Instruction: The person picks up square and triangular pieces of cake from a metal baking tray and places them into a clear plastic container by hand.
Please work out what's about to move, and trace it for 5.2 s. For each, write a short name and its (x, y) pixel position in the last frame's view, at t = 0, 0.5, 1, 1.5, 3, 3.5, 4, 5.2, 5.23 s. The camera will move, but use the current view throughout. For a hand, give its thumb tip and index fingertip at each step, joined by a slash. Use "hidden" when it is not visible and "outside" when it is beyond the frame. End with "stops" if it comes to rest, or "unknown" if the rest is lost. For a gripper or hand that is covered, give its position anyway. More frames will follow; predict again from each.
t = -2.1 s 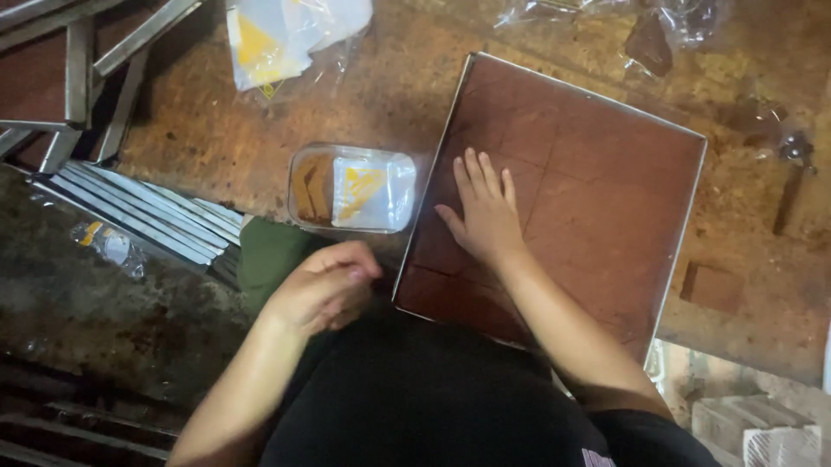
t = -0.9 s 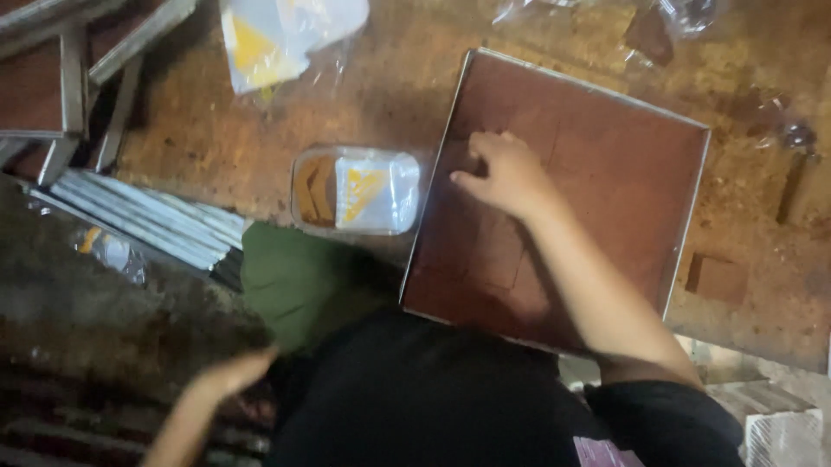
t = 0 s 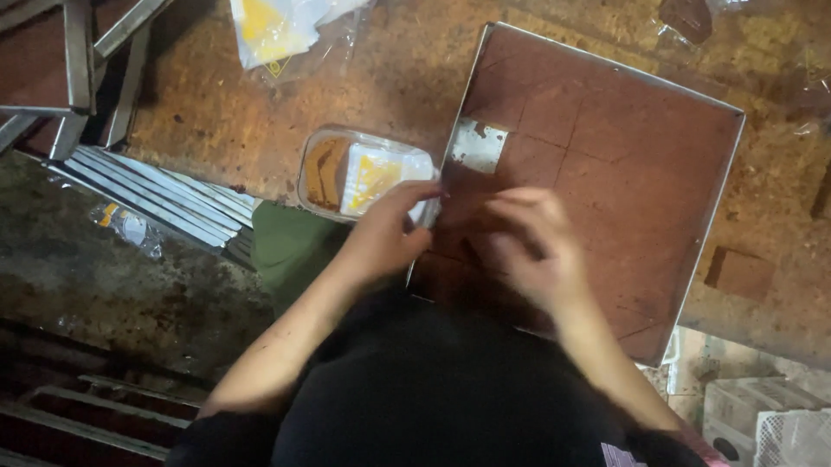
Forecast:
triangular chocolate cake piece: (486, 253) (486, 253) (456, 218) (452, 221) hidden hidden hidden hidden hidden
triangular chocolate cake piece: hidden (463, 187) hidden hidden (582, 200) (558, 185) hidden hidden hidden
triangular chocolate cake piece: hidden hidden hidden hidden (452, 232) (452, 232) (452, 232) (464, 210) (474, 197)
clear plastic wrapper: hidden hidden hidden hidden (398, 194) (553, 189) hidden hidden hidden
left hand: (426, 231)/(445, 190) (418, 232)/(423, 208) (434, 232)/(454, 187) (430, 221)/(454, 172) (399, 209)/(429, 185) (449, 234)/(447, 221) (410, 227)/(424, 209) (415, 221)/(421, 206) (414, 222)/(425, 199)
right hand: (495, 232)/(490, 205) (562, 191)/(568, 146) (486, 258)/(464, 211) (468, 260)/(457, 242) (564, 213)/(588, 192) (580, 204)/(597, 162) (519, 253)/(536, 217) (461, 228)/(455, 201) (465, 222)/(472, 193)

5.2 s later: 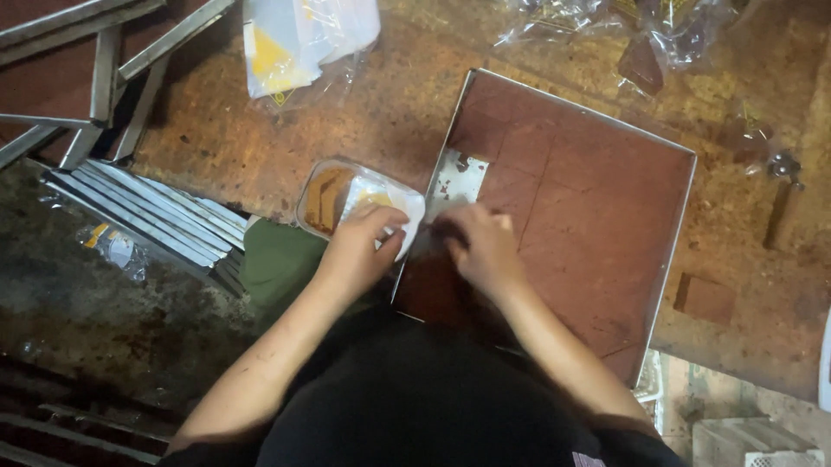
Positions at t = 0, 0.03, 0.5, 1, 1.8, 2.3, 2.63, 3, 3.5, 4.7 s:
triangular chocolate cake piece: hidden hidden hidden (418, 285) (418, 285) (440, 236) (463, 258) hidden hidden hidden
triangular chocolate cake piece: hidden hidden hidden (433, 307) (433, 307) (433, 307) (433, 307) (433, 307) (458, 258) hidden
clear plastic wrapper: (384, 208) (384, 206) (459, 209) hidden hidden hidden hidden hidden hidden hidden
clear plastic wrapper: hidden hidden hidden hidden (377, 207) (383, 210) (447, 254) hidden hidden hidden
left hand: (403, 235)/(409, 221) (402, 235)/(412, 213) (454, 283)/(476, 271) (401, 237)/(411, 229) (405, 245)/(419, 227) (409, 243)/(425, 220) (433, 273)/(463, 238) (402, 244)/(410, 236) (406, 251)/(425, 232) (403, 251)/(404, 243)
right hand: (445, 244)/(441, 219) (449, 238)/(456, 212) (489, 243)/(481, 200) (445, 292)/(441, 260) (557, 201)/(578, 158) (442, 255)/(444, 241) (456, 268)/(451, 235) (543, 213)/(545, 179) (450, 273)/(455, 243) (510, 208)/(504, 192)

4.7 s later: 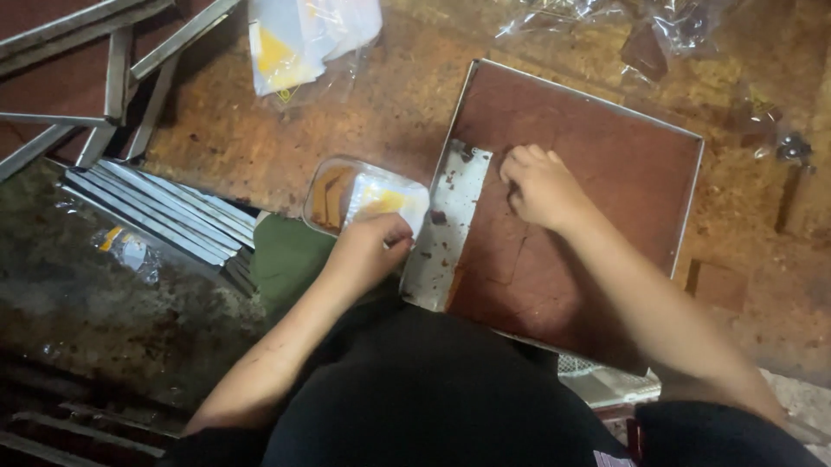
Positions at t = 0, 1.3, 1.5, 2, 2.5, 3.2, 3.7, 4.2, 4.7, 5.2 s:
triangular chocolate cake piece: (506, 173) (515, 260) hidden hidden hidden hidden hidden hidden hidden hidden
triangular chocolate cake piece: (526, 190) (526, 190) (526, 190) (484, 206) (559, 160) hidden hidden hidden hidden hidden
triangular chocolate cake piece: hidden hidden hidden hidden (492, 210) (448, 211) (520, 191) hidden hidden hidden
triangular chocolate cake piece: hidden hidden hidden hidden hidden hidden hidden (508, 234) (517, 232) (536, 231)
clear plastic wrapper: (387, 205) (514, 251) hidden hidden hidden hidden hidden hidden hidden hidden
clear plastic wrapper: hidden (392, 209) (388, 204) (384, 201) (558, 156) hidden hidden hidden hidden hidden
clear plastic wrapper: hidden hidden hidden hidden (382, 207) (390, 188) (516, 192) hidden hidden hidden
left hand: (411, 243)/(411, 236) (467, 273)/(483, 250) (405, 244)/(409, 237) (420, 231)/(441, 197) (430, 234)/(425, 214) (409, 220)/(428, 181) (439, 311)/(450, 243) (419, 268)/(412, 273) (421, 222)/(417, 201) (397, 212)/(405, 191)
right hand: (516, 199)/(510, 184) (533, 241)/(510, 227) (566, 174)/(549, 156) (504, 217)/(505, 187) (579, 193)/(576, 138) (466, 232)/(451, 213) (526, 212)/(536, 161) (504, 247)/(484, 205) (507, 241)/(510, 221) (528, 229)/(525, 212)

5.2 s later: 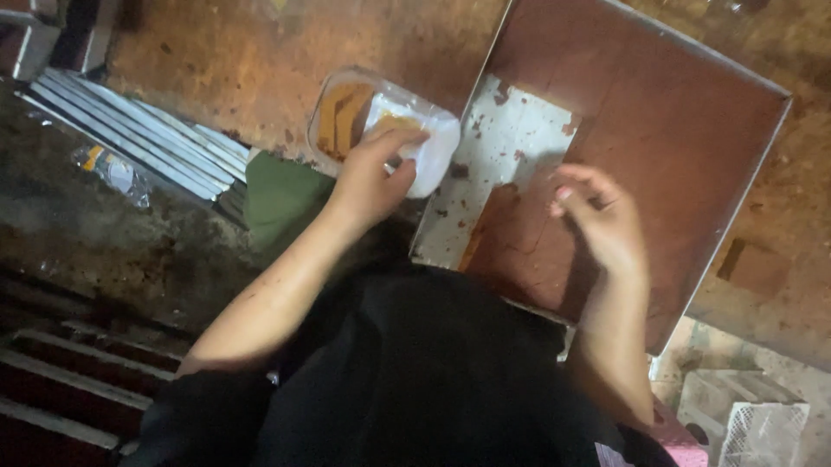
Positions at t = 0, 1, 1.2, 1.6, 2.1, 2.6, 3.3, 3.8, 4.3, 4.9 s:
triangular chocolate cake piece: (571, 195) (516, 217) (534, 177) (496, 191) (507, 188) (511, 183) hidden hidden hidden hidden
triangular chocolate cake piece: hidden hidden hidden hidden hidden hidden (567, 181) (604, 172) hidden hidden
triangular chocolate cake piece: hidden hidden hidden hidden hidden hidden (495, 254) (495, 254) (491, 248) (572, 177)
clear plastic wrapper: (410, 140) (409, 141) (412, 140) (480, 177) (489, 171) (507, 183) hidden hidden hidden hidden
clear plastic wrapper: hidden hidden hidden (407, 144) (407, 144) (407, 144) (407, 140) (605, 171) hidden hidden
left hand: (412, 161)/(424, 137) (427, 166)/(437, 159) (443, 171)/(456, 152) (470, 223)/(502, 150) (459, 198)/(511, 147) (498, 252)/(549, 218) (434, 195)/(462, 164) (464, 209)/(477, 192) (429, 178)/(428, 170) (437, 181)/(457, 177)
right hand: (562, 192)/(562, 171) (494, 236)/(501, 198) (539, 195)/(550, 178) (520, 230)/(509, 207) (504, 224)/(522, 190) (522, 218)/(535, 166) (555, 192)/(591, 153) (620, 181)/(624, 148) (502, 270)/(514, 245) (561, 192)/(585, 175)

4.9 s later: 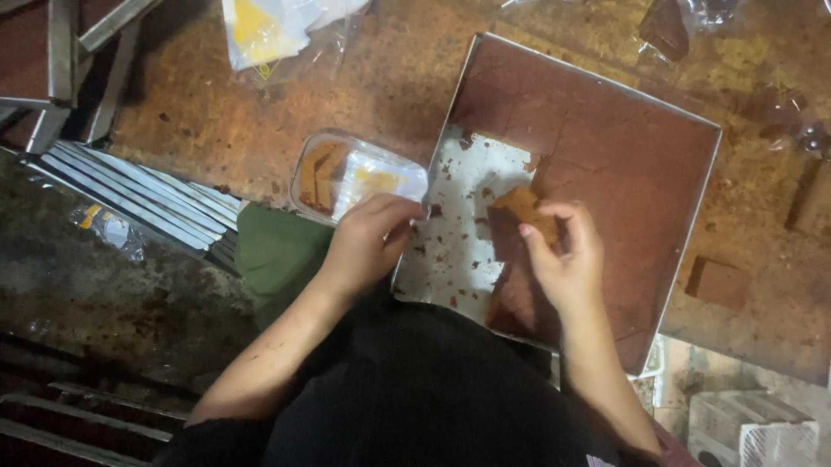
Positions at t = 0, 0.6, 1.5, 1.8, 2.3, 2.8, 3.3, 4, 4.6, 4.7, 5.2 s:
triangular chocolate cake piece: (527, 211) (459, 241) hidden hidden hidden hidden hidden hidden hidden hidden hidden
triangular chocolate cake piece: hidden hidden (470, 206) (467, 261) (452, 228) hidden hidden hidden hidden hidden hidden
triangular chocolate cake piece: hidden (553, 181) (553, 181) (553, 181) (553, 181) (547, 182) (513, 239) hidden hidden hidden hidden
triangular chocolate cake piece: hidden hidden hidden (570, 206) (570, 206) (570, 206) (570, 206) (505, 214) (457, 220) (453, 214) hidden
clear plastic wrapper: (382, 184) (439, 237) hidden hidden hidden hidden hidden hidden hidden hidden hidden
clear plastic wrapper: hidden (378, 190) (378, 189) (383, 194) (434, 205) hidden hidden hidden hidden hidden hidden
clear plastic wrapper: hidden hidden hidden hidden hidden hidden hidden (375, 188) (380, 195) (445, 202) hidden
left hand: (410, 221)/(427, 217) (432, 250)/(453, 209) (408, 221)/(404, 207) (408, 215)/(411, 204) (438, 259)/(470, 223) (419, 232)/(406, 222) (422, 238)/(445, 205) (398, 238)/(406, 223) (435, 233)/(453, 188) (489, 221)/(491, 221) (409, 227)/(399, 218)
right hand: (524, 225)/(542, 209) (491, 272)/(472, 246) (495, 224)/(486, 207) (447, 288)/(470, 244) (458, 256)/(457, 231) (554, 191)/(533, 181) (519, 261)/(543, 218) (587, 184)/(555, 171) (485, 255)/(466, 209) (472, 252)/(472, 220) (558, 202)/(584, 176)

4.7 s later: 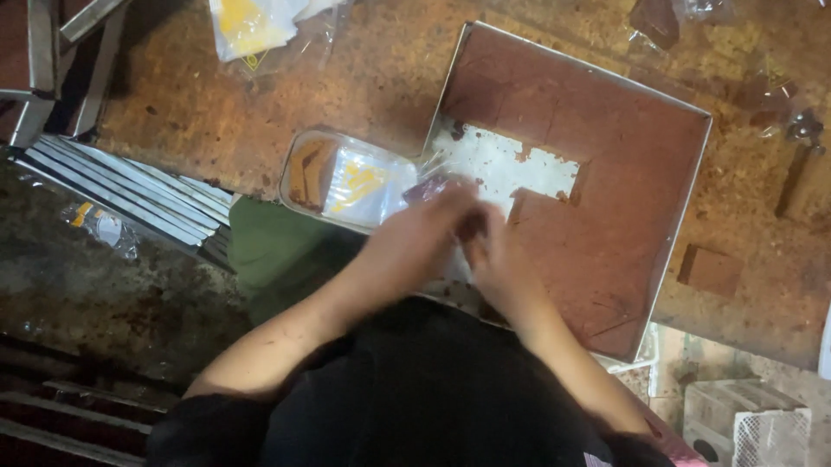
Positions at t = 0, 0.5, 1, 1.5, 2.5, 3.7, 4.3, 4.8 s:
triangular chocolate cake piece: (530, 208) (530, 208) (485, 241) (460, 224) hidden hidden hidden hidden
triangular chocolate cake piece: (551, 231) (551, 231) (551, 231) (551, 231) (464, 245) hidden hidden hidden
triangular chocolate cake piece: hidden hidden hidden hidden hidden hidden (544, 268) (468, 198)
clear plastic wrapper: (367, 187) (374, 182) (371, 185) (445, 206) hidden hidden hidden hidden
clear plastic wrapper: hidden hidden hidden (367, 192) (443, 208) hidden hidden hidden
clear plastic wrapper: hidden hidden hidden hidden (368, 191) (451, 242) hidden hidden
clear plastic wrapper: hidden hidden hidden hidden hidden (368, 191) (374, 192) (464, 217)
left hand: (479, 209)/(482, 210) (402, 218)/(391, 210) (397, 212)/(400, 197) (432, 262)/(474, 217) (443, 246)/(467, 205) (466, 296)/(498, 268) (385, 211)/(395, 203) (479, 284)/(504, 267)
right hand: (464, 242)/(464, 210) (549, 191)/(575, 164) (477, 263)/(480, 236) (457, 245)/(473, 222) (469, 273)/(458, 234) (488, 241)/(493, 227) (539, 285)/(540, 260) (504, 230)/(511, 195)

